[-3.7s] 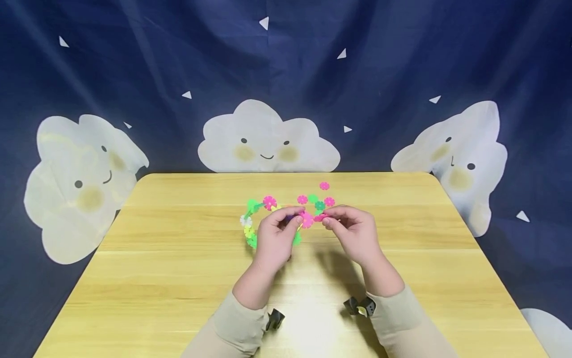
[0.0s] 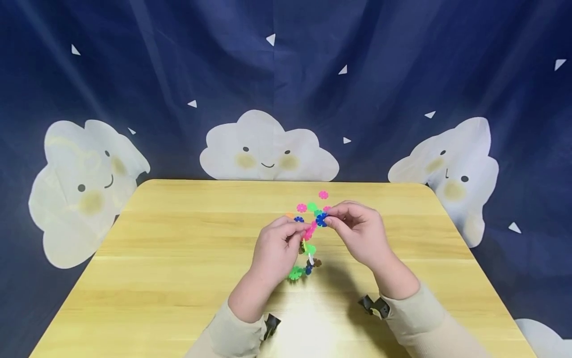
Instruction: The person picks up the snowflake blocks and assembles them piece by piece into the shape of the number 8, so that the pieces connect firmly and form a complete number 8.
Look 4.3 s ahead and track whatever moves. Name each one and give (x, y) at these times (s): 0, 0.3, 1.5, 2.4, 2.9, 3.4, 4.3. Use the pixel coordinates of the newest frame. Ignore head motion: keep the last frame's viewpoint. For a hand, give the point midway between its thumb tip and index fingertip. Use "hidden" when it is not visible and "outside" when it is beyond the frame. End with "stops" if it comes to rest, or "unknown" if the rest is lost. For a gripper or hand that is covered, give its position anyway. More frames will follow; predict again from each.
multicolored snowflake block ring assembly: (304, 261) (303, 265) (316, 295) (319, 298) (316, 280) (315, 266) (315, 269)
pink snowflake block: (313, 227) (313, 229) hidden (313, 248) (326, 233) (330, 236) (326, 238)
blue snowflake block: (322, 220) (320, 222) (331, 232) (330, 235) (337, 225) (336, 230) (331, 233)
left hand: (306, 228) (306, 230) (305, 249) (308, 255) (318, 238) stops
right hand: (324, 219) (323, 223) (333, 231) (332, 233) (339, 224) (339, 228) (332, 230)

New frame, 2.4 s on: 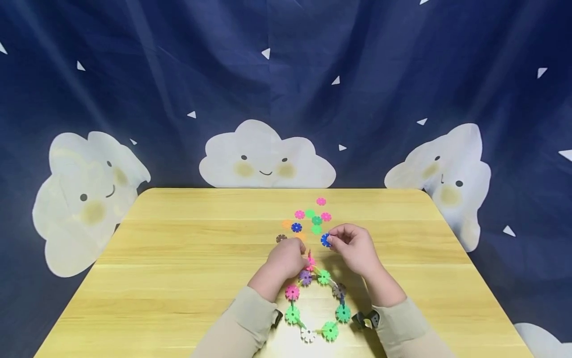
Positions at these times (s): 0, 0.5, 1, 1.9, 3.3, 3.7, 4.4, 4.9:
multicolored snowflake block ring assembly: (316, 303) (312, 285) (311, 270) (310, 272) (304, 271) (303, 276) (299, 283) (298, 290)
pink snowflake block: (310, 254) (322, 238) (325, 240) (321, 242) hidden hidden (301, 245) (302, 249)
blue snowflake block: (326, 240) (333, 230) (331, 234) (326, 236) (307, 231) (306, 230) (305, 234) (306, 238)
light green snowflake block: (316, 230) (316, 230) (316, 230) (316, 230) (330, 241) (327, 220) (319, 229) (312, 236)
left hand: (306, 261) (315, 243) (318, 242) (316, 241) (301, 233) (301, 233) (301, 236) (304, 240)
right hand: (328, 238) (335, 228) (334, 232) (326, 233) (332, 238) (330, 222) (319, 229) (317, 235)

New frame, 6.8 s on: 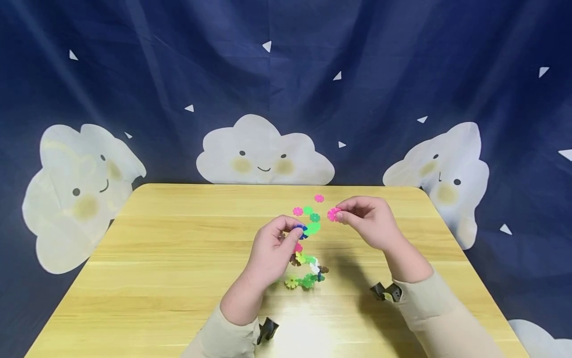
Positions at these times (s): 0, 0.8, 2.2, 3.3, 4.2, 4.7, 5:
multicolored snowflake block ring assembly: (304, 270) (304, 271) (292, 279) (291, 279) (297, 298) (293, 294) (291, 296)
blue snowflake block: (302, 232) (302, 232) (292, 245) (288, 243) (288, 249) (283, 249) (282, 250)
light green snowflake block: (313, 228) (311, 229) (296, 236) (292, 233) (293, 238) hidden hidden
pink snowflake block: (333, 215) (324, 223) (304, 223) (299, 220) (300, 225) (292, 228) (291, 228)
teal snowflake block: (315, 217) (315, 217) (314, 218) (317, 220) (311, 225) (304, 226) (303, 228)
left hand: (302, 232) (302, 232) (297, 227) stops
right hand: (335, 215) (326, 224) (314, 220) (318, 221) (311, 226) (302, 236) (299, 240)

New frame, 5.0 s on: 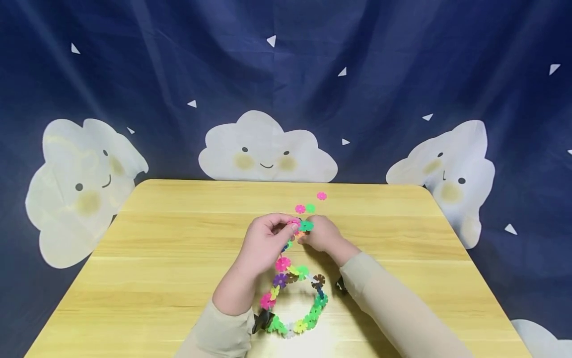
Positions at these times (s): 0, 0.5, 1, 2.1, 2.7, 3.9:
multicolored snowflake block ring assembly: (294, 294) (296, 297) (296, 296) (294, 300) (295, 303) (304, 305)
blue snowflake block: (285, 248) (286, 246) (287, 246) hidden hidden (274, 262)
pink snowflake block: (294, 226) (295, 228) (297, 228) (273, 232) hidden hidden
orange snowflake block: (299, 237) (324, 225) (322, 226) (300, 228) stops
light green snowflake block: (290, 245) (290, 245) hidden hidden (300, 249) (311, 229)
right hand: (301, 238) (324, 225) (324, 225) (292, 237) (303, 250) (314, 232)

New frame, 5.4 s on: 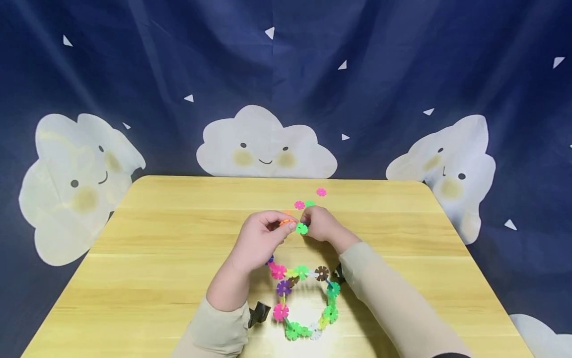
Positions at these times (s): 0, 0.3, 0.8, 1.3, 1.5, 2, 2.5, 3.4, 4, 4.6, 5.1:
orange snowflake block: (286, 222) (284, 222) (284, 219) (285, 219) (283, 218) (281, 217) (274, 216) (277, 228) (274, 224) stops
light green snowflake block: (302, 229) (301, 228) (302, 225) (301, 225) (298, 226) (297, 226) (290, 221) (291, 229) (286, 222) (286, 221) (283, 224)
blue snowflake block: hidden (315, 231) (317, 225) (314, 225) (311, 227) (308, 227) (302, 221) (304, 230) (299, 222) stops
brown snowflake block: hidden hidden hidden hidden hidden hidden (282, 230) (301, 228) (313, 228) (317, 224) (313, 232)
left hand: (295, 225) (294, 224) (294, 223) (293, 222) (292, 220) (291, 222) (284, 218) (297, 230) (293, 220) stops
right hand: (304, 229) (314, 228) (320, 225) (315, 226) (313, 227) (312, 228) (306, 214) (300, 245) (316, 231) (319, 229) (313, 234)

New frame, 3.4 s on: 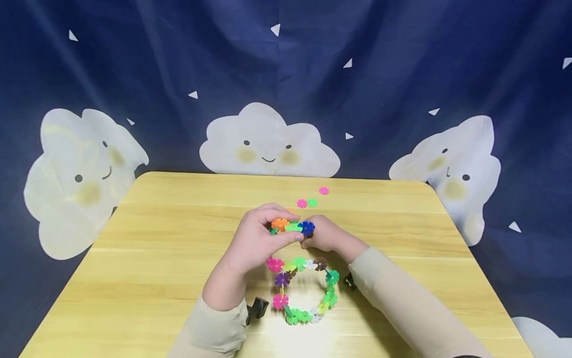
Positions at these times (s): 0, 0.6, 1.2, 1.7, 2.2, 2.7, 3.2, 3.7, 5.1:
multicolored snowflake block ring assembly: (302, 284) (308, 289) (309, 291) (314, 292) (306, 290) (305, 291) (308, 291) (316, 282) (315, 274)
blue snowflake block: (266, 259) (267, 262) (269, 264) (271, 267) (263, 264) (258, 269) (259, 273) (269, 269) (280, 285)
light green snowflake block: (294, 228) (290, 220) (289, 219) (286, 222) (282, 226) (279, 229) (276, 227) (280, 226) (274, 233)
blue snowflake block: (307, 229) (302, 220) (303, 220) (306, 221) (298, 221) (291, 226) (287, 222) (291, 221) (279, 225)
brown snowflake block: (304, 227) (316, 226) (320, 223) (316, 230) (307, 229) (302, 229) (298, 229) (303, 228) (291, 226)
orange snowflake block: hidden hidden hidden hidden hidden hidden (313, 222) (316, 232) (299, 225)
left hand: (300, 229) (296, 219) (298, 219) (300, 220) (294, 218) (295, 225) (292, 220) (295, 219) (289, 227)
right hand: (302, 243) (319, 230) (322, 227) (316, 233) unknown

